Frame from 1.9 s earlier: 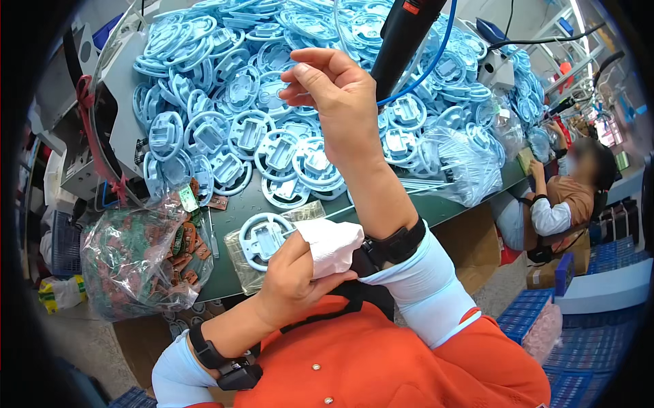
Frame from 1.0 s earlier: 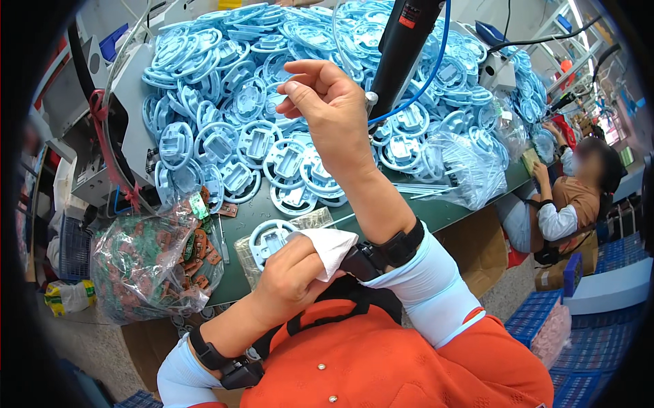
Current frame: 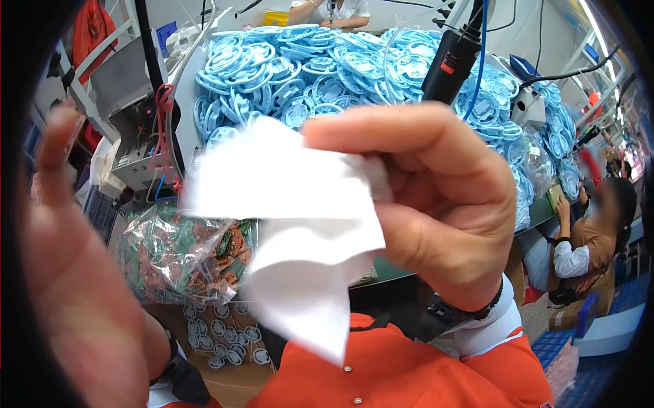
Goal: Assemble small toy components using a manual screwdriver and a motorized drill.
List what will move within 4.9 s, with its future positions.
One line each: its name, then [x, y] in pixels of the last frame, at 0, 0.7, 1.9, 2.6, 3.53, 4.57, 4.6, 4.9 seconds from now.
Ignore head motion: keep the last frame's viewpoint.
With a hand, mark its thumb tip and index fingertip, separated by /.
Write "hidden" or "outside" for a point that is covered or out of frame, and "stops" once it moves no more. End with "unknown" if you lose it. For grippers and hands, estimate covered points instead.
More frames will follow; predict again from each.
white tissue: [296, 224] [230, 250] [401, 232] [637, 217] [324, 211] [287, 237] [287, 238] [276, 246]
right hand: [341, 235]/[318, 101] [445, 162]/[395, 101] [571, 111]/[553, 130] [619, 138]/[609, 240] [338, 207]/[336, 199] [296, 267]/[300, 253] [298, 268]/[301, 254] [291, 280]/[294, 267]

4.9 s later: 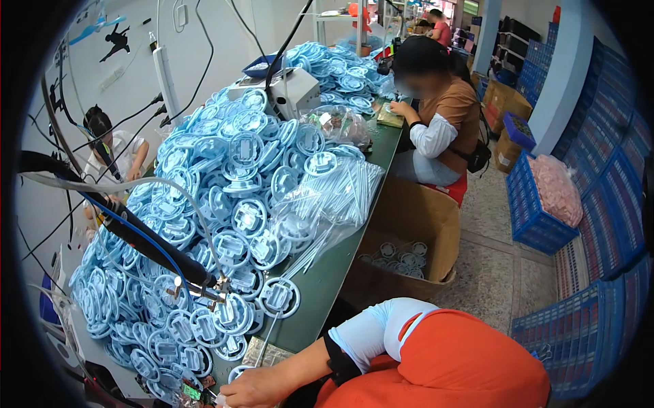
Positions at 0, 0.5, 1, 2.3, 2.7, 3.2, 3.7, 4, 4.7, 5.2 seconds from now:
white tissue: [222, 401] outside hidden hidden hidden hidden hidden hidden hidden hidden
light blue toy steering wheel with rod: [243, 377] [243, 377] [243, 377] [251, 384] [260, 387] [262, 389] [258, 386] [261, 387] [242, 398] [251, 395]
light blue steering wheel front cover: [160, 302] [160, 302] [160, 302] [160, 302] [160, 302] [164, 296] [159, 333] [252, 336] [271, 357] [251, 364]
left hand: outside/[225, 394] outside unknown
right hand: outside/[241, 405] [228, 276]/[220, 269] [241, 284]/[235, 282] [225, 295]/[222, 293] [239, 350]/[226, 340] [187, 325]/[177, 307] [169, 323]/[162, 317] [251, 316]/[246, 311] [262, 343]/[255, 331] [277, 396]/[249, 381]

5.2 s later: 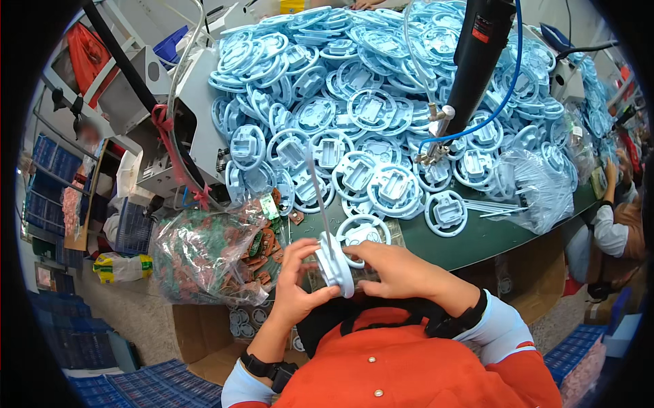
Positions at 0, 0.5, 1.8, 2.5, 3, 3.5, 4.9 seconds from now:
light blue toy steering wheel with rod: [335, 265] [344, 277] hidden hidden hidden hidden hidden
light blue steering wheel back shell: [309, 189] [309, 189] [320, 188] [366, 282] [365, 256] [370, 258] [354, 267]
small brown circuit board: hidden hidden hidden hidden [327, 271] [325, 267] [343, 270]
left hand: [335, 286]/[320, 248] [323, 278]/[325, 253] [290, 288]/[291, 277] [282, 256]/[278, 249] [324, 291]/[324, 279] [332, 288]/[325, 276] [338, 275]/[344, 267]
right hand: [358, 290]/[350, 253] [365, 293]/[374, 283] [322, 200]/[314, 177] [375, 272]/[370, 265] [385, 264]/[377, 245] [397, 255]/[393, 238] [364, 245]/[358, 237]

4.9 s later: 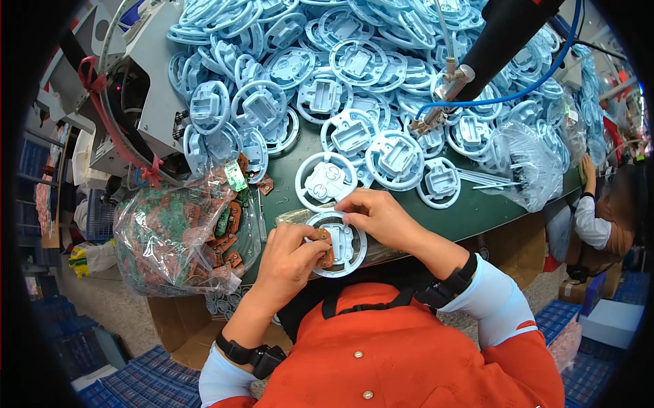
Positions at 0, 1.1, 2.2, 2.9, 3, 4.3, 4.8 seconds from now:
thin light blue rod: hidden hidden [492, 168] [390, 236] [392, 236] [388, 228] [392, 227]
black electric screwdriver: [501, 41] [501, 41] [501, 41] [501, 41] [501, 41] [514, 23] [522, 15]
left hand: [319, 253]/[325, 246] [326, 252]/[333, 245] [332, 280]/[320, 244] [344, 273]/[323, 240] [344, 273]/[323, 240] [342, 277]/[326, 242] [344, 255]/[327, 237]
right hand: [346, 217]/[339, 208] [336, 217]/[331, 210] [477, 172]/[476, 160] [370, 243]/[363, 236] [371, 243]/[364, 235] [485, 75]/[484, 42] [449, 56]/outside

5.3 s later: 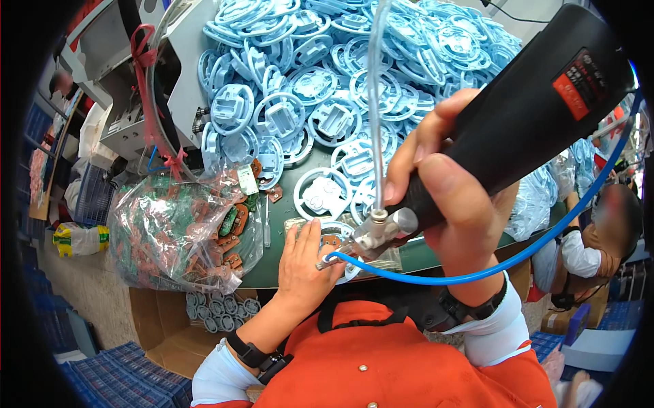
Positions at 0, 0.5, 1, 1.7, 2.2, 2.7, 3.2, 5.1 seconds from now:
black electric screwdriver: [506, 128] [544, 118] [481, 122] [474, 120] [451, 114] [458, 95] [441, 95] [500, 133]
left hand: [345, 263]/[333, 248] [334, 256]/[326, 249] [329, 260]/[328, 247] [331, 260]/[328, 248] [327, 257]/[328, 245] [328, 283]/[323, 257] [332, 286]/[327, 262] [342, 275]/[334, 244]
right hand: [423, 164]/[429, 94] [499, 115]/[493, 53] [386, 171]/[409, 103] [379, 168]/[399, 98] [370, 177]/[389, 101] [366, 131]/[389, 69] [356, 134]/[376, 77] [393, 181]/[412, 102]

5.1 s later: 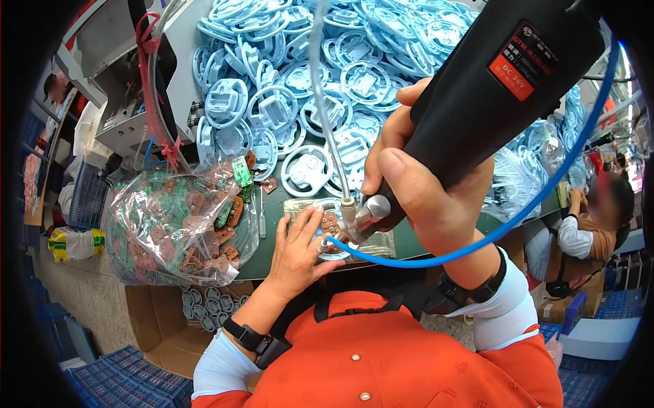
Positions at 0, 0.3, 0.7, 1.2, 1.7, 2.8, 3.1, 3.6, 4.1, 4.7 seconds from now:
light blue steering wheel front cover: [307, 171] [307, 171] [307, 171] [311, 158] [300, 162] [457, 198] [402, 203] [318, 223] [292, 229] [303, 223]
light blue steering wheel back shell: [329, 232] [326, 231] [331, 231] [331, 231] [331, 231] [332, 251] [310, 201] [319, 240] [323, 244] [322, 247]
small brown circuit board: [329, 226] [327, 226] [326, 226] [330, 232] [330, 232] [313, 208] [308, 202] hidden hidden hidden
thin light blue rod: hidden hidden [378, 244] [382, 215] hidden [389, 237] [375, 208] [395, 228] [391, 228] [389, 231]
black electric screwdriver: [480, 107] [468, 103] [518, 100] [486, 41] [494, 60] stops
left hand: [337, 264]/[328, 233] [336, 264]/[328, 236] [335, 264]/[328, 235] [324, 193]/[308, 173] [256, 172]/[262, 152] [302, 264]/[303, 254] [284, 207]/[279, 198] [298, 239]/[301, 230] [295, 239]/[304, 230] [302, 242]/[305, 237]
right hand: [384, 158]/[399, 86] [379, 155]/[394, 98] [398, 155]/[421, 91] [452, 75]/[468, 46] [336, 221]/[345, 151] [396, 278]/[472, 171] [382, 282]/[425, 177] [342, 276]/[325, 204] [340, 275]/[314, 208] [334, 278]/[315, 213]

